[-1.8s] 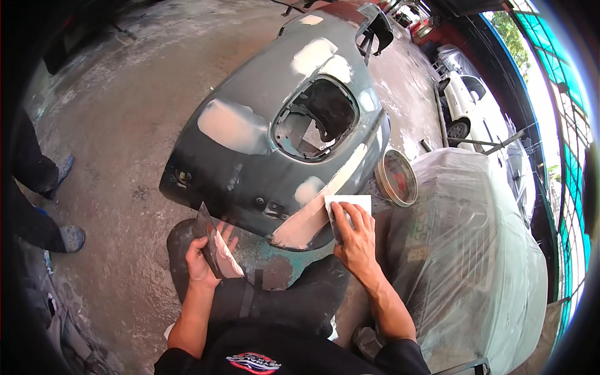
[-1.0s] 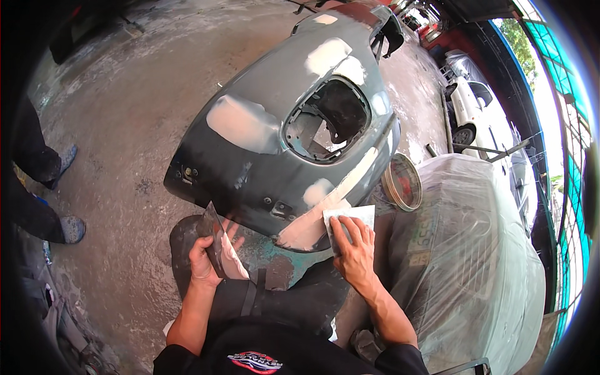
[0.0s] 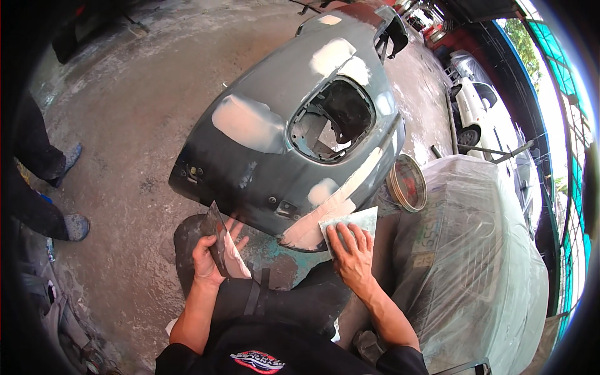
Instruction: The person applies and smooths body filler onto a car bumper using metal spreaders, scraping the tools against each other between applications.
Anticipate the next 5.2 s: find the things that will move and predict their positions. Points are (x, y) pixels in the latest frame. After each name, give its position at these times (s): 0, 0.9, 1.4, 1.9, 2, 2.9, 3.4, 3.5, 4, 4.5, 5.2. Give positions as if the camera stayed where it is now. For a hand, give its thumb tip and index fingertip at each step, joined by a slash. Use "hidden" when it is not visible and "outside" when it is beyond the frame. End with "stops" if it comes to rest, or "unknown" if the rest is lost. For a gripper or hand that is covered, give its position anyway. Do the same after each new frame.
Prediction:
metal spreader with blob of body filler: (226, 245) (227, 260) (223, 251) (226, 244) (226, 245) (226, 244) (231, 259) (245, 250) (277, 243) (225, 251) (239, 241)
plain rectangular metal spreader: (349, 231) (339, 259) (343, 228) (334, 239) (331, 242) (322, 258) (368, 257) (352, 257) (318, 274) (366, 247) (337, 225)
left hand: (210, 235)/(230, 214) (212, 242)/(221, 245) (210, 238)/(221, 226) (210, 234)/(228, 219) (212, 234)/(229, 218) (212, 234)/(229, 220) (222, 252)/(229, 235) (237, 247)/(238, 230) (279, 248)/(279, 221) (209, 237)/(223, 223) (223, 232)/(235, 218)
right hand: (340, 252)/(331, 227) (332, 288)/(323, 270) (339, 251)/(335, 215) (326, 265)/(320, 230) (323, 266)/(316, 235) (312, 278)/(304, 251) (365, 273)/(365, 246) (351, 284)/(346, 259) (320, 307)/(300, 282) (353, 265)/(346, 258) (333, 242)/(319, 233)

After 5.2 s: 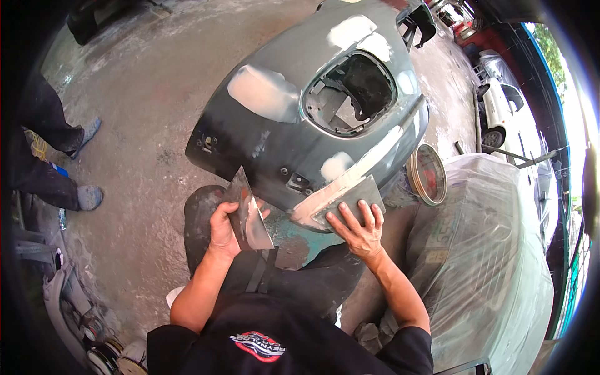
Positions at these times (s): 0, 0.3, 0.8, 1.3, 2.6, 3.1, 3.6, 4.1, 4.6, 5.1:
plain rectangular metal spreader: (351, 206) (359, 211) (368, 199) (362, 194) (381, 209) (348, 207) (348, 211) (356, 224) (358, 201) (352, 200)
right hand: (345, 224)/(331, 213) (353, 230)/(339, 219) (360, 221)/(347, 208) (356, 214)/(341, 204) (369, 227)/(359, 215) (343, 232)/(326, 221) (343, 232)/(327, 220) (350, 245)/(337, 233) (347, 223)/(334, 215) (345, 220)/(330, 210)

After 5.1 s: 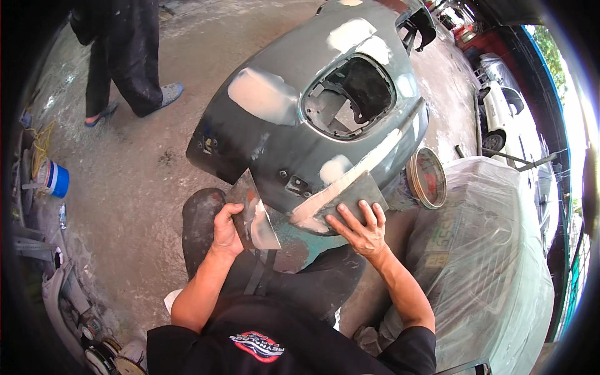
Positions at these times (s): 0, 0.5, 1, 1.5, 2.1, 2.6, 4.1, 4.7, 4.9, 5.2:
metal spreader with blob of body filler: (252, 215) (252, 217) (248, 216) (245, 216) (244, 214) (249, 214) (249, 225) (303, 240) (275, 261) (229, 218)
plain rectangular metal spreader: (352, 203) (349, 205) (353, 207) (370, 213) (368, 231) (342, 241) (383, 261) (325, 267) (307, 275) (314, 257)
left hand: (237, 202)/(256, 192) (237, 204)/(255, 194) (235, 205)/(253, 188) (233, 205)/(250, 190) (233, 203)/(250, 190) (237, 203)/(253, 190) (236, 212)/(255, 201) (301, 232)/(306, 222) (272, 249)/(280, 235) (205, 203)/(228, 185)
right hand: (345, 223)/(330, 214) (342, 223)/(327, 213) (346, 226)/(331, 218) (364, 236)/(350, 224) (356, 252)/(351, 234) (330, 263)/(320, 242) (386, 264)/(399, 249) (322, 293)/(312, 284) (304, 296)/(294, 285) (316, 276)/(316, 259)

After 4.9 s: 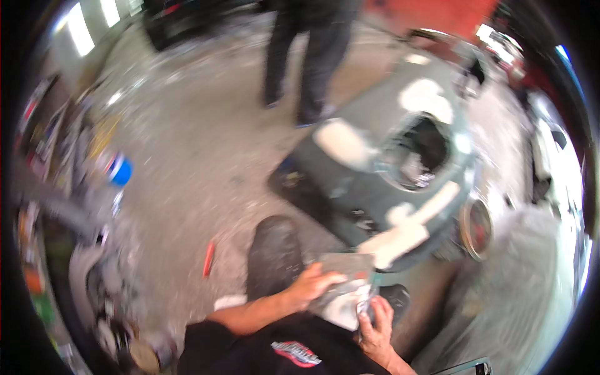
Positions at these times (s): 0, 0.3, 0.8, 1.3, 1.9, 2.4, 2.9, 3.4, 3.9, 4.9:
metal spreader with blob of body filler: (343, 287) (319, 242) (311, 227) (311, 222) (329, 222) (364, 184) (553, 135) outside outside (462, 84)
plain rectangular metal spreader: (366, 305) (375, 290) (359, 293) (385, 286) (397, 277) (433, 264) (557, 190) (351, 45) outside (423, 72)
left hand: (344, 275)/(352, 265) (301, 226)/(324, 215) (298, 218)/(314, 208) (303, 223)/(314, 206) (322, 218)/(332, 201) (357, 176)/(357, 161) (568, 134)/(538, 133) outside outside (470, 80)/(469, 90)
right hand: (356, 323)/(353, 310) (372, 307)/(377, 291) (361, 297)/(370, 292) (387, 291)/(393, 288) (396, 289)/(413, 265) (437, 273)/(446, 255) (543, 273)/(573, 178) (380, 87)/(349, 30) outside (398, 49)/(431, 75)

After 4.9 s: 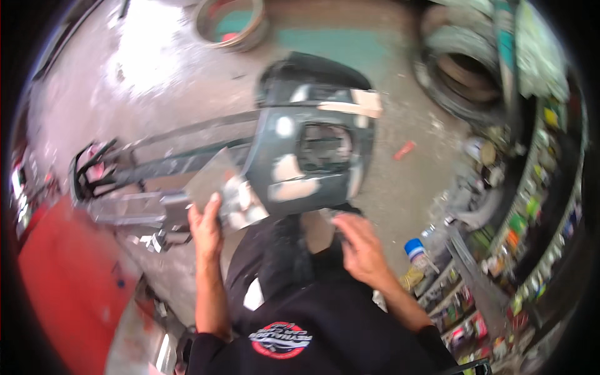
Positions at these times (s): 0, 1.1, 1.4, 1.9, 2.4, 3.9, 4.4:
metal spreader with blob of body filler: (225, 192) (199, 159) (209, 149) (201, 157) (181, 175) (237, 155) (240, 154)
plain rectangular metal spreader: (330, 219) (285, 227) (329, 210) (372, 236) (345, 226) (316, 196) (305, 189)
left hand: (214, 194)/(209, 181) (185, 160)/(187, 152) (199, 142)/(208, 139) (185, 153)/(187, 130) (167, 164)/(183, 132) (223, 144)/(241, 134) (225, 143)/(245, 132)
right hand: (348, 239)/(338, 216) (305, 244)/(289, 224) (330, 225)/(325, 203) (367, 238)/(365, 221) (349, 232)/(346, 213) (309, 221)/(297, 193) (303, 214)/(287, 184)

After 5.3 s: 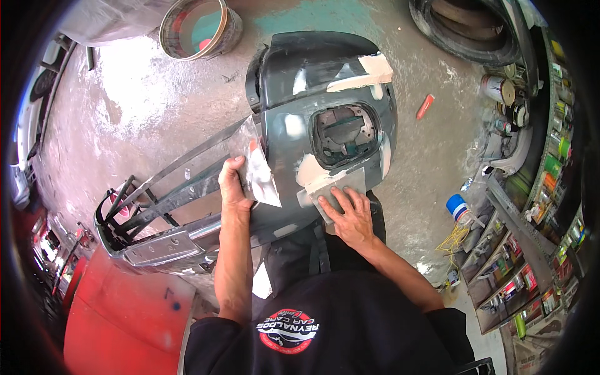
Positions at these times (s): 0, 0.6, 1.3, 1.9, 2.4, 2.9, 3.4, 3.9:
plain rectangular metal spreader: (339, 194) (336, 194) (344, 188) (342, 199) (352, 182) (338, 214) (332, 193) (331, 199)
right hand: (340, 213)/(322, 196) (336, 217)/(317, 198) (340, 210)/(325, 190) (339, 218)/(325, 202) (352, 206)/(350, 174) (336, 231)/(319, 213) (326, 209)/(313, 195) (324, 215)/(312, 203)

